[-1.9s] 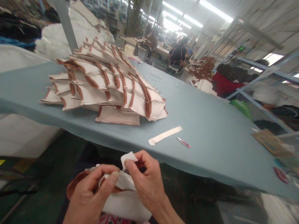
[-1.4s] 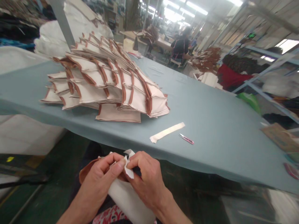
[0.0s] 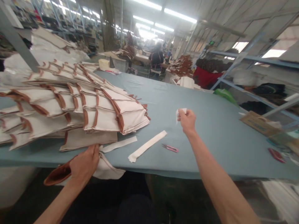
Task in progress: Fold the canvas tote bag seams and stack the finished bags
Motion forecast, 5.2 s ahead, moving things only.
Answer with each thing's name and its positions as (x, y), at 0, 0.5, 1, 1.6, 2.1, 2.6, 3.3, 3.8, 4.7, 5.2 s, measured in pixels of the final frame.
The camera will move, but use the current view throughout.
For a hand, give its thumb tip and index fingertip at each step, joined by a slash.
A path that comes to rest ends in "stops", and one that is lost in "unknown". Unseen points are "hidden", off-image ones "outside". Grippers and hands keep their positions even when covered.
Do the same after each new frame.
cream canvas bag with brown lining: (91, 169) (89, 203) outside outside outside outside outside outside outside outside
white fabric strip: (180, 114) (129, 138) (49, 223) outside outside outside outside outside outside outside
left hand: (96, 147)/(94, 147) (86, 173)/(84, 182) (75, 217)/(94, 184) outside/(102, 223) unknown
right hand: (177, 108)/(178, 111) (119, 133)/(129, 139) (70, 204)/(93, 206) (114, 207)/(112, 200) outside outside outside outside outside outside

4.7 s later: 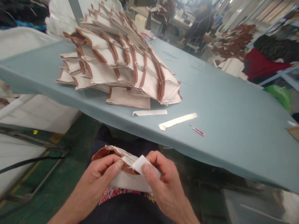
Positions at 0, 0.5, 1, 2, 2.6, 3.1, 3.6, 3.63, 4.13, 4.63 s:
cream canvas bag with brown lining: (122, 171) (113, 169) (114, 162) (123, 157) (113, 162) (121, 164) (122, 163) (122, 162) (127, 167) (128, 169)
white fabric strip: (144, 166) (130, 167) (132, 162) (138, 157) (130, 174) (128, 170) (127, 172) (128, 173) (128, 189) (125, 197)
left hand: (124, 161)/(125, 176) (118, 158)/(111, 182) (121, 157)/(115, 180) (129, 158)/(130, 163) (123, 163)/(126, 172) (126, 151)/(124, 165) (122, 148)/(121, 158) (122, 148)/(121, 158) (127, 161)/(134, 171) (122, 159)/(117, 168)
right hand: (140, 164)/(144, 177) (124, 167)/(133, 177) (126, 162)/(136, 168) (125, 157)/(137, 162) (122, 159)/(127, 167) (118, 152)/(132, 160) (127, 180)/(132, 192) (129, 182)/(134, 196) (103, 212)/(119, 145) (112, 181)/(140, 169)

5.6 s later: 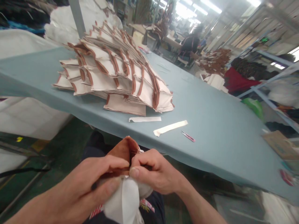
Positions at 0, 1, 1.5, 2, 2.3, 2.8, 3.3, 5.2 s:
cream canvas bag with brown lining: (126, 180) (125, 171) (123, 187) (115, 175) (133, 177) (130, 178) (130, 180) (127, 174)
right hand: (121, 179)/(141, 181) (125, 208)/(139, 211) (141, 192)/(141, 184) (132, 174)/(137, 177) (132, 171)/(139, 174) (135, 164)/(142, 166) (134, 163)/(139, 168) (131, 161)/(134, 165)

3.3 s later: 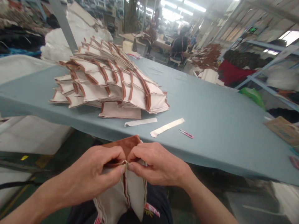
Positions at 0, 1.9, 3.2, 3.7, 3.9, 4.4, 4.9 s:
cream canvas bag with brown lining: (122, 184) (120, 178) (101, 193) (109, 182) (118, 184) (126, 179) (123, 184)
left hand: (120, 163)/(112, 174) (109, 165)/(114, 177) unknown
right hand: (127, 167)/(131, 171) (124, 165)/(127, 169) (118, 179)/(113, 188) (112, 191)/(118, 194) (134, 173)/(138, 170) (133, 170)/(134, 173) (133, 163)/(135, 163)

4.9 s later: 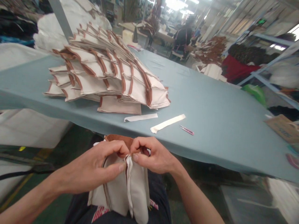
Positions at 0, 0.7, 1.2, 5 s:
cream canvas bag with brown lining: (122, 180) (118, 181) (120, 174) (119, 179)
left hand: (121, 160)/(123, 166) (114, 159)/(114, 171) (113, 158)/(111, 172) (113, 171)/(109, 179)
right hand: (133, 160)/(135, 159) (125, 163)/(128, 164) (123, 157)/(120, 163) (125, 170)/(126, 173)

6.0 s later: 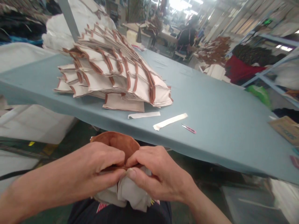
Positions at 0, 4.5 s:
cream canvas bag with brown lining: (121, 174) (150, 77)
left hand: (120, 169)/(104, 182) (150, 78)/(148, 78)
right hand: (125, 170)/(128, 179) (219, 59)/(225, 64)

